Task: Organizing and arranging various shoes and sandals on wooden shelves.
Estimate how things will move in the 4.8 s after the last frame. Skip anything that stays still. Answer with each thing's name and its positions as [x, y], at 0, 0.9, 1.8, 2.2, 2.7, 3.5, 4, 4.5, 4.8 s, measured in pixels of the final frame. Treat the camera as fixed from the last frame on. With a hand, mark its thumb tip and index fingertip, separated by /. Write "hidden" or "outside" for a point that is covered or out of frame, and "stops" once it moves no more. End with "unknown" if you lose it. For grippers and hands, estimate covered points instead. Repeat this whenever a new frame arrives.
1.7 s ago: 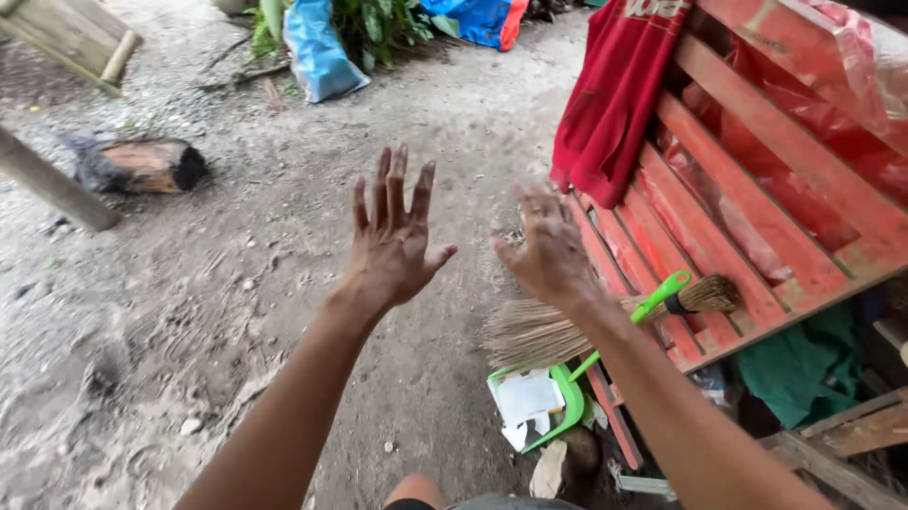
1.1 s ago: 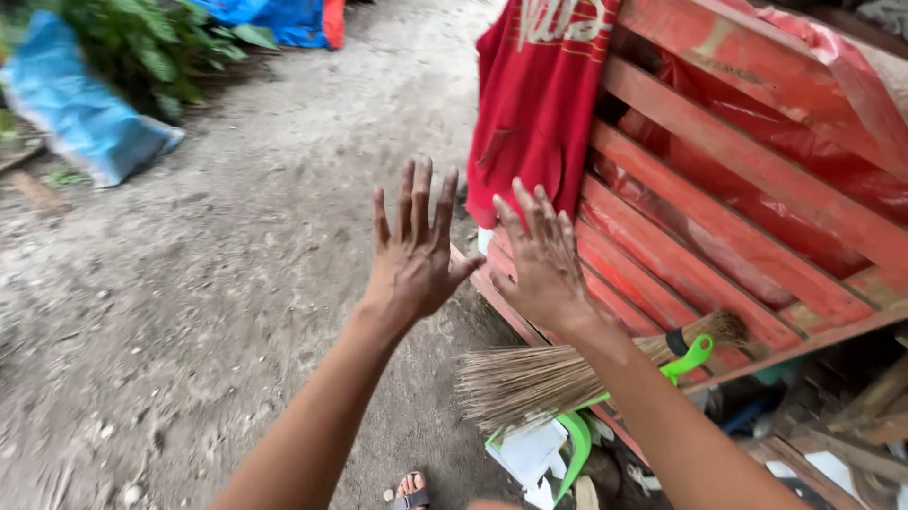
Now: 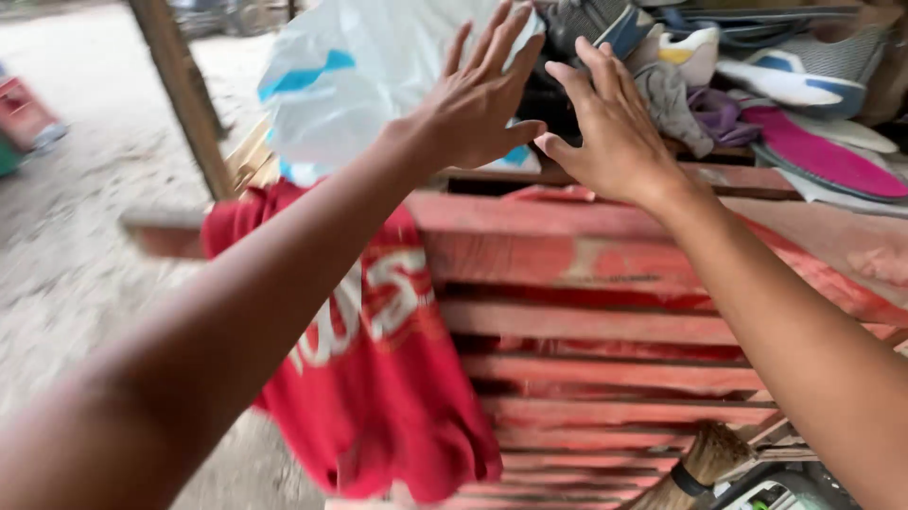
white sack with blue stripes: [362, 85] [362, 85] [405, 84] [410, 127] [406, 136] [397, 131] [392, 132] [354, 88] [354, 88]
black sandal with orange spots: [546, 106] [546, 106] [546, 106] [546, 106] [546, 106] [546, 106] [531, 109] [592, 67] [586, 67]
black strapped sandal: hidden hidden hidden outside outside outside [477, 21] outside outside
gray knit sneaker with blue heel: [603, 25] [603, 25] [587, 30] [589, 21] [585, 18] [594, 33] stops
left hand: [543, 128]/[538, 32] [568, 62]/[555, 1] [537, 50]/outside [481, 77]/[437, 49] [430, 67]/[399, 46] [455, 76]/[427, 36] [467, 84]/[477, 70] [505, 20]/outside [526, 31]/outside
right hand: [542, 142]/[554, 63] [554, 52]/outside [571, 77]/[591, 28] [570, 70]/[590, 28] [565, 71]/[579, 29] [518, 54]/[515, 23] [510, 128]/[516, 78] [588, 40]/[608, 19] [563, 37]/outside

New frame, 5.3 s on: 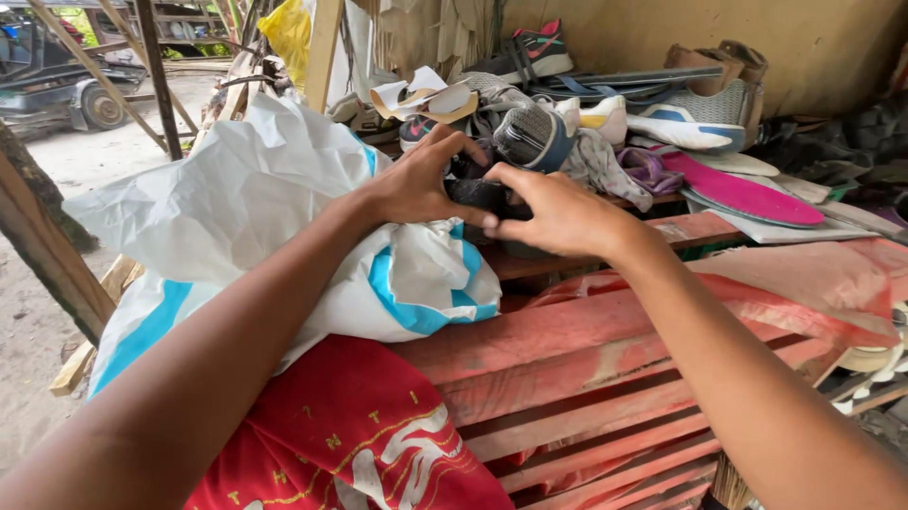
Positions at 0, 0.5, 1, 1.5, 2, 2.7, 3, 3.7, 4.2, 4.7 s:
black sandal with orange spots: [508, 213] [496, 212] [577, 159] [743, 127] [646, 247] stops
black strapped sandal: [468, 191] [467, 182] [604, 113] [829, 79] [732, 250] stops
gray sneaker with pink lining: [528, 54] [528, 54] [528, 54] [528, 54] [528, 54] [528, 54] [528, 54] [528, 54] [528, 54] [531, 76]
gray sneaker with pink lining: [421, 133] [421, 133] [421, 133] [421, 133] [421, 133] [460, 123] [474, 120] [469, 140] stops
small open cardboard box: [423, 98] [423, 98] [423, 98] [423, 98] [423, 98] [423, 98] [433, 63] [426, 55] [431, 51] [423, 51]
left hand: [488, 228]/[480, 163] [482, 170]/[488, 157] [422, 166]/[402, 140] [429, 207]/[396, 194] [421, 157]/[406, 164] [481, 157]/[484, 139] [487, 132]/[470, 75] [491, 139]/[467, 88] [492, 141]/[469, 89] [490, 140]/[446, 75]
right hand: [495, 229]/[487, 183] [470, 235]/[481, 204] [623, 88]/[654, 132] [888, 98]/outside [705, 181]/[731, 172] [509, 157]/[512, 123] [502, 114]/[508, 99] [502, 87]/[504, 83] [503, 106]/[496, 118] [515, 107]/[510, 116]

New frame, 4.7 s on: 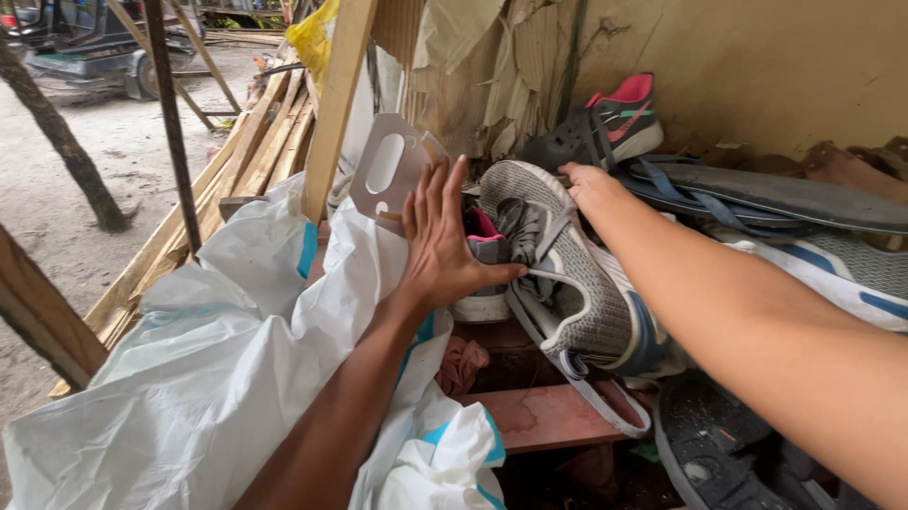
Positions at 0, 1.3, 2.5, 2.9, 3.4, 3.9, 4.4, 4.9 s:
gray sneaker with pink lining: [596, 132] [907, 451] outside outside outside hidden hidden hidden
gray sneaker with pink lining: [482, 262] [440, 314] outside hidden hidden hidden hidden hidden
small open cardboard box: [394, 170] [399, 402] [399, 402] [399, 402] [399, 402] [399, 402] [399, 402] hidden
left hand: [522, 274]/[459, 158] [459, 278]/[436, 240] outside outside unknown
right hand: [565, 156]/[556, 165] outside outside outside unknown

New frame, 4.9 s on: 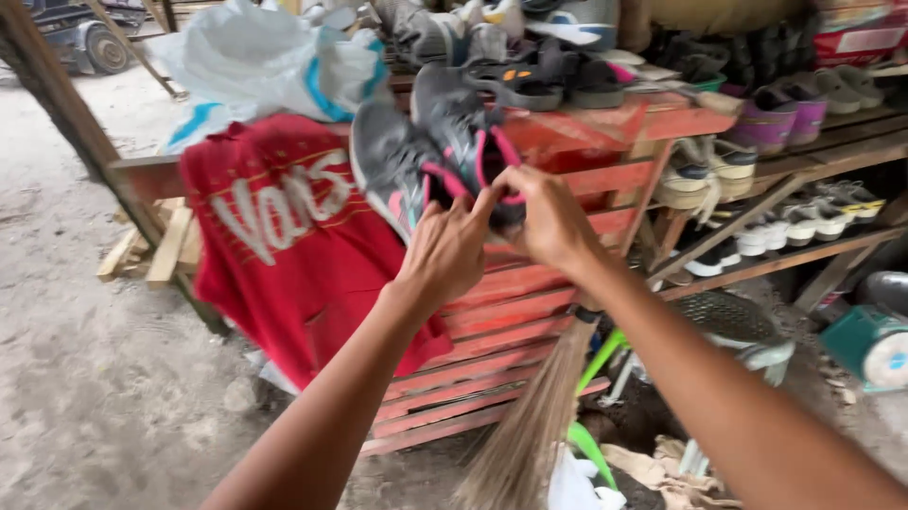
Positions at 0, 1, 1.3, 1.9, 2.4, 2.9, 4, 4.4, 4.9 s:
gray sneaker with pink lining: [402, 170] [776, 314] [798, 292] [876, 226] outside [888, 120] [865, 131] [861, 132] [851, 142]
gray sneaker with pink lining: [471, 142] [871, 301] [894, 269] outside outside outside outside [905, 106] [906, 100]
left hand: [470, 240]/[495, 182] [849, 358]/[821, 298] [857, 314]/[843, 261] outside outside outside [905, 121]/[901, 117] [891, 120]/[891, 107] [859, 117]/[861, 104]
right hand: [495, 226]/[495, 185] [875, 328]/[848, 283] [896, 282]/[871, 246] outside outside outside outside outside/[893, 130] outside/[890, 123]

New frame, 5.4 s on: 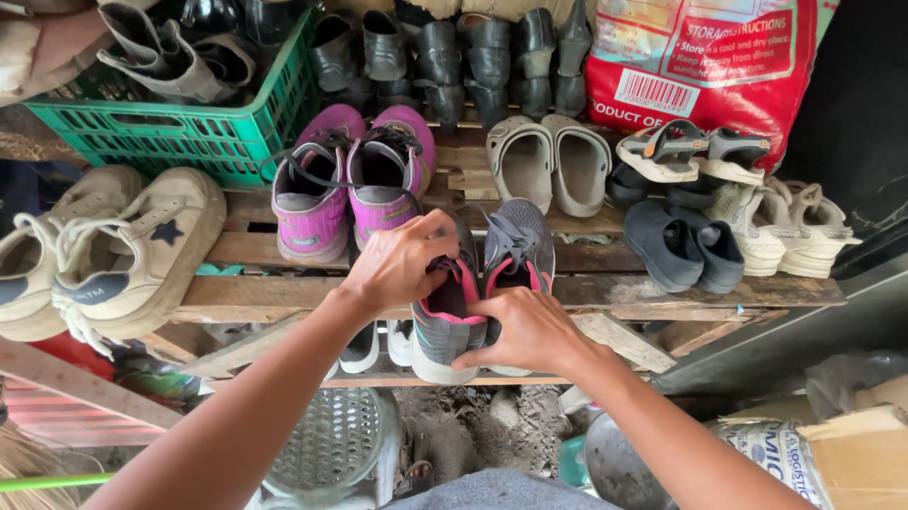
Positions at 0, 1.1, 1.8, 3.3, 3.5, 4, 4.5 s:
gray sneaker with pink lining: [447, 305] [449, 297] [450, 297] [410, 206] [408, 202] [387, 202] [341, 167]
gray sneaker with pink lining: [518, 276] [520, 269] [519, 268] [475, 176] [468, 177] [455, 172] [397, 147]
pair of purple sneakers: [352, 181] [361, 180] [359, 184] [273, 270] [267, 266] [238, 309] [245, 337]
left hand: [439, 277]/[448, 258] [404, 203]/[373, 154] [416, 228]/[369, 185] [269, 272]/[280, 243] [258, 280]/[269, 241] [204, 311]/[227, 260] [191, 360]/[223, 300]
right hand: [459, 373]/[470, 320] [452, 376]/[472, 317] [456, 376]/[474, 320] [432, 291]/[448, 228] [441, 290]/[449, 228] [424, 279]/[425, 223] [361, 210]/[357, 155]

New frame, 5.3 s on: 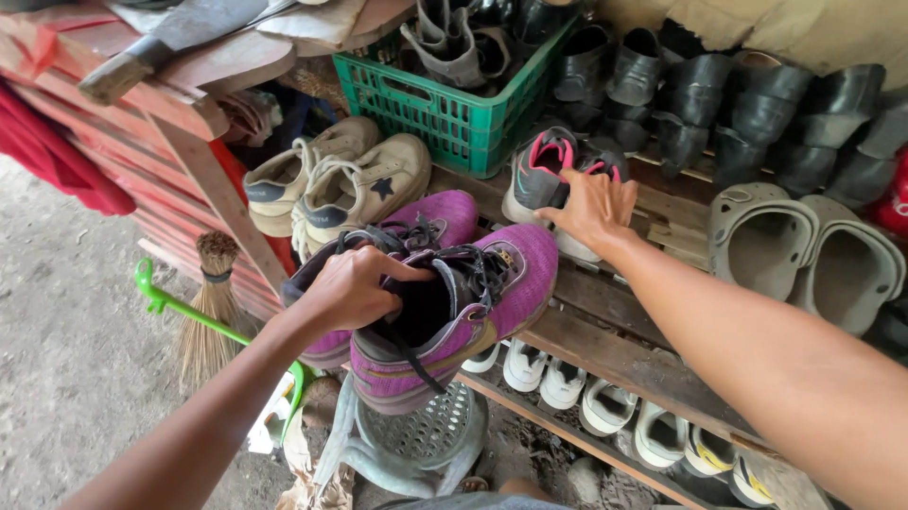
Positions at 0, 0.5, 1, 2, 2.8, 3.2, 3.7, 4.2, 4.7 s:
pair of purple sneakers: [421, 297] [419, 292] [420, 288] [424, 355] outside outside outside [629, 455] [657, 424]
left hand: [390, 304]/[431, 273] [390, 304]/[431, 277] [394, 308]/[433, 293] [414, 365]/[438, 341] outside outside [592, 497]/[610, 461] [628, 428]/[634, 390] [668, 386]/[669, 364]
right hand: [538, 218]/[563, 179] [561, 231]/[578, 188] [563, 223]/[576, 184] [590, 316]/[598, 282] outside outside outside outside/[672, 480] [691, 469]/[710, 437]

